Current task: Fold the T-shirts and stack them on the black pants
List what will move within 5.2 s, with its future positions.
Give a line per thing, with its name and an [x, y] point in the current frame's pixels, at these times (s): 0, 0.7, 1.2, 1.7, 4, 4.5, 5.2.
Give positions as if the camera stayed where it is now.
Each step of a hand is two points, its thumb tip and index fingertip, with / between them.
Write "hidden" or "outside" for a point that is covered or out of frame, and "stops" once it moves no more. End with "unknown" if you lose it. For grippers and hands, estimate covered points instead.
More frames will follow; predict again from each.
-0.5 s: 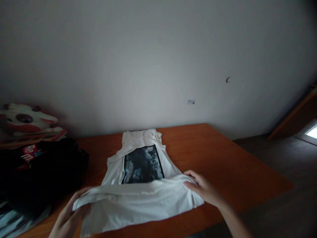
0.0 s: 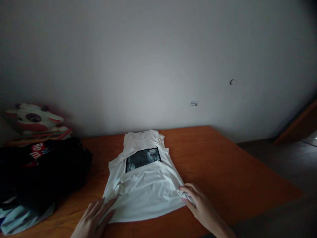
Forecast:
white T-shirt with dark print: [144, 177] [146, 184] [148, 189] [149, 185] [151, 185] stops
left hand: [109, 216]/[116, 203] [121, 197]/[126, 191] [112, 213]/[115, 200] [136, 178]/[136, 168] unknown
right hand: [184, 199]/[179, 190] [171, 186]/[168, 183] [173, 195]/[171, 194] [172, 194]/[172, 190] [182, 160]/[184, 156] [168, 152]/[171, 145] [187, 209]/[180, 191]

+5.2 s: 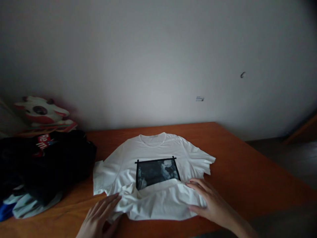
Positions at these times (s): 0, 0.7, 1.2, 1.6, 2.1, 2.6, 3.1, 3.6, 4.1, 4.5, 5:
left hand: [117, 218]/[121, 197] [107, 183]/[109, 174] [111, 171]/[112, 164] [122, 159]/[125, 151] [96, 174]/[95, 167] [97, 176]/[96, 169] [103, 177]/[105, 169] [130, 154]/[128, 148] [101, 165]/[95, 164] [97, 166]/[97, 167] [112, 159]/[110, 156]
right hand: [193, 205]/[186, 187] [191, 198]/[188, 183] [190, 189]/[188, 175] [177, 163]/[177, 155] [179, 164]/[179, 156] [166, 167]/[164, 160] [118, 214]/[114, 204] [146, 170]/[148, 159] [144, 172]/[143, 162] [113, 206]/[109, 196] [115, 181]/[116, 181]

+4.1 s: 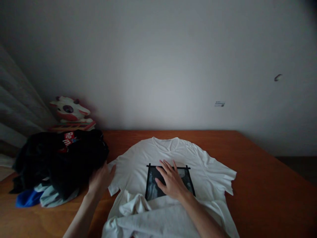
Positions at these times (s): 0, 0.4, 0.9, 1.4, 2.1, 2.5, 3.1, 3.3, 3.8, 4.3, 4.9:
white T-shirt with dark print: [169, 187] [168, 188] [168, 187] [168, 188] [168, 189] [168, 187] [171, 182] [168, 183] [161, 177] [160, 178] [163, 179]
left hand: [114, 165]/[109, 163] [111, 166]/[111, 167] [126, 162]/[124, 158] [127, 185]/[127, 173] [132, 195]/[134, 192] [135, 177]/[140, 173] [145, 155]/[143, 148] [142, 156]/[143, 151] [140, 168]/[145, 163] [165, 169]/[164, 160] [172, 164]/[172, 161]
right hand: [156, 179]/[155, 169] [124, 212]/[121, 201] [128, 186]/[128, 185] [145, 169]/[146, 162] [153, 165]/[149, 164] [154, 169]/[150, 167] [154, 170]/[152, 163] [157, 173]/[156, 169] [216, 167]/[219, 163] [216, 161]/[216, 160] [193, 189]/[194, 175]

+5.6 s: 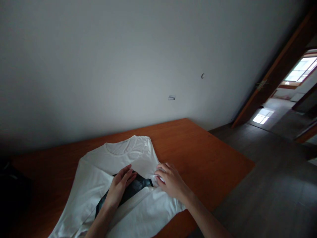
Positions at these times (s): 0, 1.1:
left hand: [132, 169]/[132, 165] [146, 187]/[151, 177]
right hand: [157, 178]/[155, 178] [144, 151]/[143, 145]

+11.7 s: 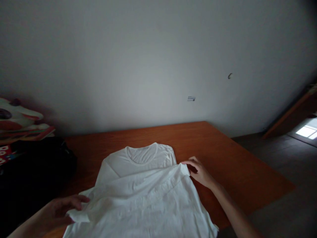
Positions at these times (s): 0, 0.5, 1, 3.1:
right hand: [188, 169]/[181, 163] [183, 158]/[182, 160] [172, 146]/[175, 147] [180, 192]/[173, 185]

